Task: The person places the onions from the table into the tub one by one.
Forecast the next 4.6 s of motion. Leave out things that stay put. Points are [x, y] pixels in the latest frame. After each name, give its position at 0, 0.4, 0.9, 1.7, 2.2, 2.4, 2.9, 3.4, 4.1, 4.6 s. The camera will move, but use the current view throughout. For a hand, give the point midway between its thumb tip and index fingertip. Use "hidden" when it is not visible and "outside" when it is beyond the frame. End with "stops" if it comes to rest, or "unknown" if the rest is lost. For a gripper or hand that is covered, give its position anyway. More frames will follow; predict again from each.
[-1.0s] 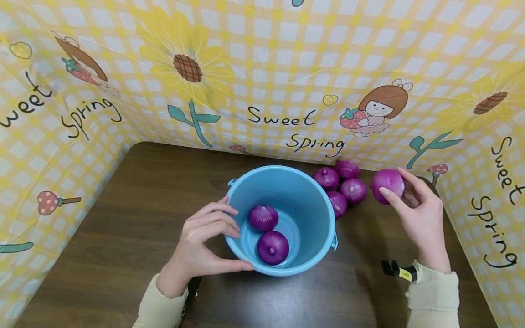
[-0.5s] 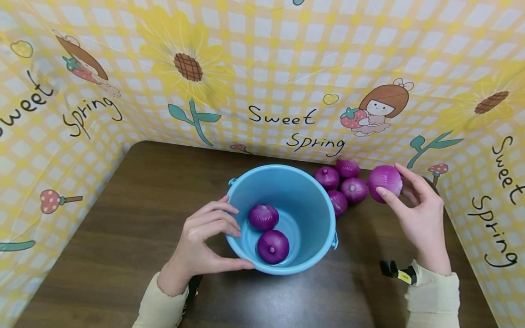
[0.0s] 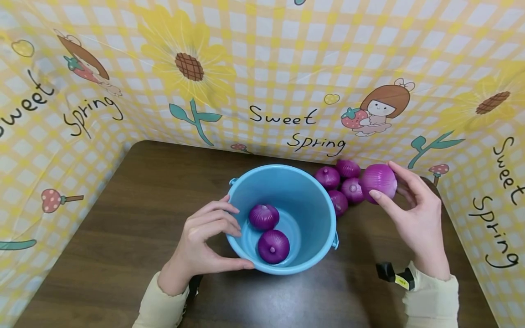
purple onion: [378, 183] [368, 184] [354, 187] [345, 191] [337, 194] [334, 195] [321, 202] [308, 209] [287, 228] [287, 228]
right hand: [370, 178] [361, 180] [347, 184] [336, 188] [326, 192] [324, 193] [310, 201] [298, 206] [300, 204] [307, 202]

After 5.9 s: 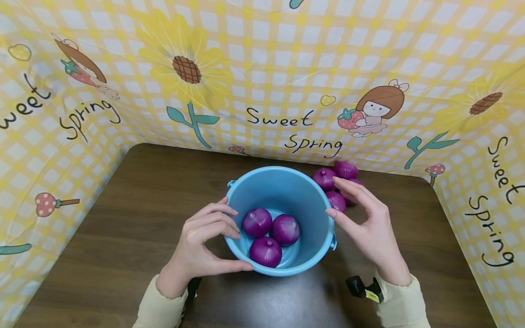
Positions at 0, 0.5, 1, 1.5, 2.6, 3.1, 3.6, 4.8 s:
right hand: [321, 197] [328, 192] [332, 189] [335, 186] [324, 190] [323, 194] [322, 198] [321, 200]

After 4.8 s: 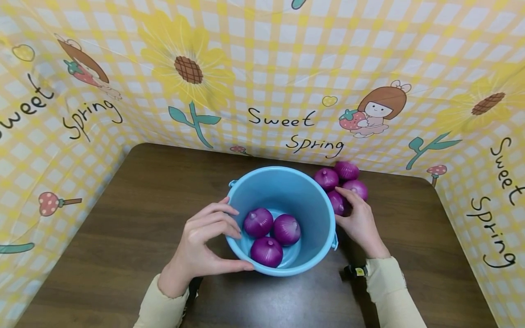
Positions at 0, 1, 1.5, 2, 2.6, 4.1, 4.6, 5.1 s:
purple onion: [336, 203] [338, 202] [340, 201] [342, 199] [344, 194] [351, 190] [351, 191] [347, 194]
right hand: [323, 201] [328, 198] [329, 198] [330, 195] [333, 191] [341, 187] [341, 190] [336, 193]

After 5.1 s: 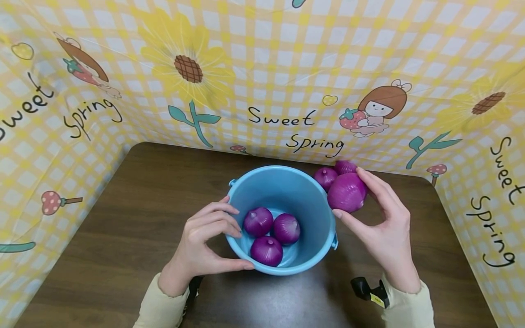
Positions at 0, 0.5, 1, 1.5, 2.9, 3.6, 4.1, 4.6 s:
purple onion: [347, 193] [340, 197] [330, 201] [313, 202] [292, 194] [280, 209] stops
right hand: [336, 192] [330, 197] [320, 200] [301, 203] [281, 194] [283, 192] [289, 192] [297, 191]

